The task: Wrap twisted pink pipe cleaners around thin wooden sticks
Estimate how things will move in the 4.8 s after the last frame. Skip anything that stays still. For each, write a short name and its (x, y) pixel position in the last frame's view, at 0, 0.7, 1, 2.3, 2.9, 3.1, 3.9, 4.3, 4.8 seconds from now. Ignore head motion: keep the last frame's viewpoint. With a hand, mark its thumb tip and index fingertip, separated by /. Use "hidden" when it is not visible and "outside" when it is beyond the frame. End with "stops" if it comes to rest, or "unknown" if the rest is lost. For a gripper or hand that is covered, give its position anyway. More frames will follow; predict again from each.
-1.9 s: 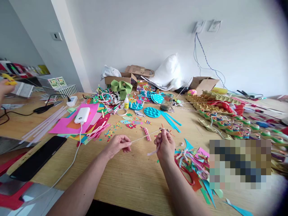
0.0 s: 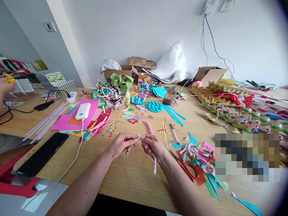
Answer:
pale pink twisted pipe cleaner: (153, 155) (152, 157) (152, 157) (151, 161) (151, 158) (152, 160) (142, 150) (146, 141) (145, 127)
left hand: (137, 140)/(141, 138) (135, 142)/(143, 135) (134, 142)/(143, 135) (137, 139)/(136, 141) (135, 136)/(134, 139) (135, 137)/(135, 140) (137, 137)/(134, 140) (138, 142)/(137, 143) (139, 144)/(140, 144)
right hand: (141, 137)/(142, 141) (141, 135)/(141, 140) (140, 136)/(141, 140) (137, 139)/(139, 143) (137, 139)/(138, 143) (137, 139)/(138, 145) (139, 142)/(134, 138) (139, 142)/(136, 143) (137, 139)/(140, 142)

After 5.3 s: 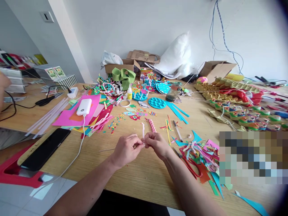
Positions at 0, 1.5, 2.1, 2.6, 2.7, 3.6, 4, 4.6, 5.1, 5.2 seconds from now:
thin wooden stick: (121, 148) (128, 148) (142, 131) (149, 138) (150, 139) (148, 141) (152, 132) (158, 134) (154, 133) (154, 133)
pale pink twisted pipe cleaner: (144, 131) (147, 132) (135, 115) (143, 124) (147, 126) (133, 147) (139, 146) (145, 149) (140, 135) (139, 135)
left hand: (144, 144)/(143, 148) (135, 125)/(134, 128) (130, 126)/(130, 126) (138, 134)/(137, 137) (140, 137)/(140, 140) (139, 133)/(136, 137) (135, 130)/(135, 132) (138, 134)/(139, 138) (135, 131)/(134, 140) (136, 130)/(135, 139)
right hand: (141, 139)/(145, 143) (148, 129)/(138, 135) (145, 133)/(143, 134) (145, 131)/(142, 131) (143, 133)/(141, 134) (140, 141)/(134, 140) (145, 135)/(140, 141) (140, 136)/(139, 137) stops

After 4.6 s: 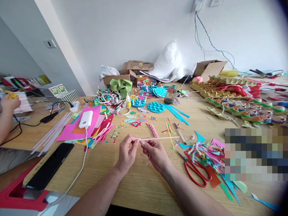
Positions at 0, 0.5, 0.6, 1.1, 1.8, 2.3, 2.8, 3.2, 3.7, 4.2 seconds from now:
thin wooden stick: (158, 139) (155, 138) (154, 138) (159, 133) (158, 136) (157, 136) (159, 137) (155, 136) (159, 134) (158, 133)
pale pink twisted pipe cleaner: (147, 155) (141, 142) (140, 142) (149, 153) (151, 155) (151, 155) (140, 141) stops

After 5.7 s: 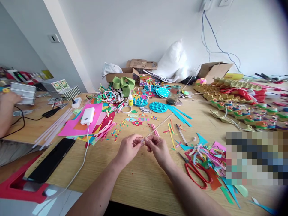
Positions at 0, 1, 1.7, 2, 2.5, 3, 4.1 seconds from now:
thin wooden stick: (158, 127) (160, 132) (160, 131) (158, 130) (158, 130) (161, 134) (158, 131)

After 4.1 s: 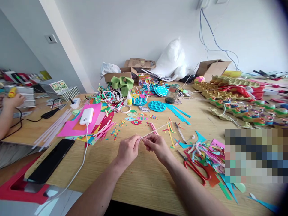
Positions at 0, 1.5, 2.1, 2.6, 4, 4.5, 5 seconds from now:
left hand: (139, 140)/(143, 140) (140, 140)/(141, 140) (141, 140)/(141, 145) (138, 140)/(141, 141) (144, 142)/(144, 140) (139, 139)/(141, 139) (142, 139)/(142, 142)

